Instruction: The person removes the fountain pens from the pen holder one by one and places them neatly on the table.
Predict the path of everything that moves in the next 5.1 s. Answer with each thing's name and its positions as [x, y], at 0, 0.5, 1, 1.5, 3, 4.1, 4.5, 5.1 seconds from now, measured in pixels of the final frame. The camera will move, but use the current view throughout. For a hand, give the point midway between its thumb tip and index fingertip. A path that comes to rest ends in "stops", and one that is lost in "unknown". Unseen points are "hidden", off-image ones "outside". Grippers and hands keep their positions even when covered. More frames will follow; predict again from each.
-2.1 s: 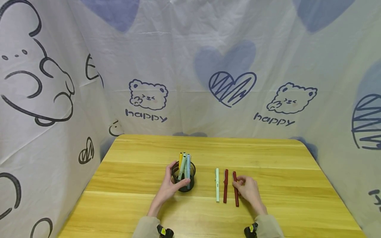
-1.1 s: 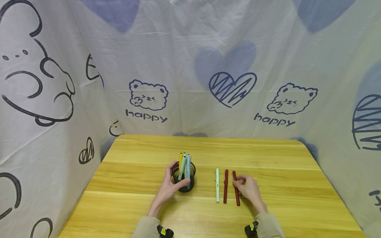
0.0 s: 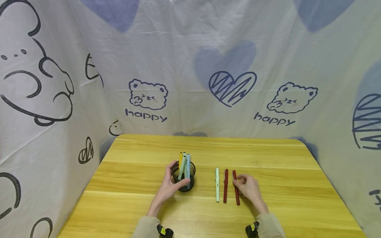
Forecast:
light blue fountain pen: [189, 171] [189, 171] [189, 171] [189, 171] [191, 171] [192, 169] [192, 168] [201, 167]
right hand: [232, 176] [230, 170] [214, 163] [193, 155] [190, 160] [195, 158] [198, 159] [208, 157]

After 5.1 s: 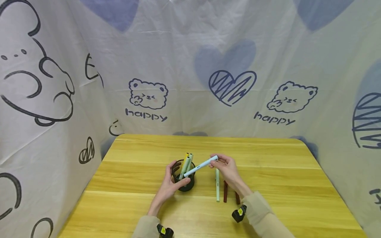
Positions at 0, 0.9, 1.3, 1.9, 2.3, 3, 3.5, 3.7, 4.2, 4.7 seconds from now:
light blue fountain pen: [201, 166] [227, 168] [237, 169] [245, 172] [248, 176] [253, 182] [254, 184] [253, 186] [251, 188] [250, 190]
right hand: [208, 157] [232, 155] [242, 157] [245, 163] [246, 167] [250, 171] [248, 173] [248, 175] [245, 178] [244, 179]

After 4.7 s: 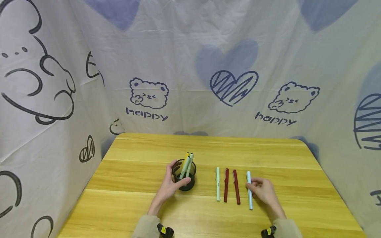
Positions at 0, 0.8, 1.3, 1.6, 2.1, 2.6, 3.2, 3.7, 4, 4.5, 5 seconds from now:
right hand: [244, 180] [242, 180] [241, 180] [241, 179] [240, 178] [240, 177] [239, 177] [240, 177] [240, 174] [229, 168] [212, 165]

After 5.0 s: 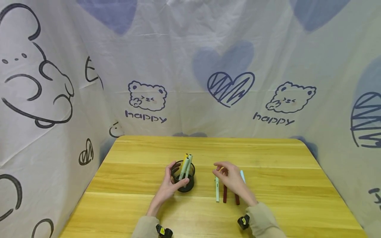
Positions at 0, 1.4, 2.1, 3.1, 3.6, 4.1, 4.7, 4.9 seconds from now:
mint green fountain pen: [188, 169] [188, 171] [190, 173] [195, 166] [203, 163] [208, 162] [220, 165] [227, 166]
right hand: [211, 166] [189, 159] [191, 166] [198, 156] [208, 152] [211, 155] [221, 157] [225, 157]

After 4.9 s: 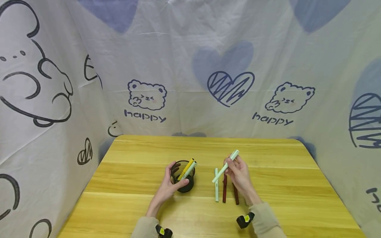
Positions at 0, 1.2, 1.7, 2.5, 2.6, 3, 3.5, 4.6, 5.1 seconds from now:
mint green fountain pen: [226, 166] [253, 180] [257, 184] [255, 185] stops
right hand: [224, 157] [248, 170] [249, 174] [247, 176] stops

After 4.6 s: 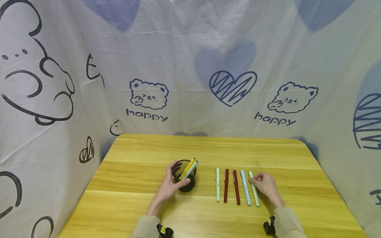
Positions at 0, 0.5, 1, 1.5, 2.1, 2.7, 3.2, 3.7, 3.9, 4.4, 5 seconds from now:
right hand: [247, 177] [248, 176] [247, 176] [247, 176] [247, 174] [239, 170] [219, 172] [201, 166] [198, 164] [196, 162] [194, 161]

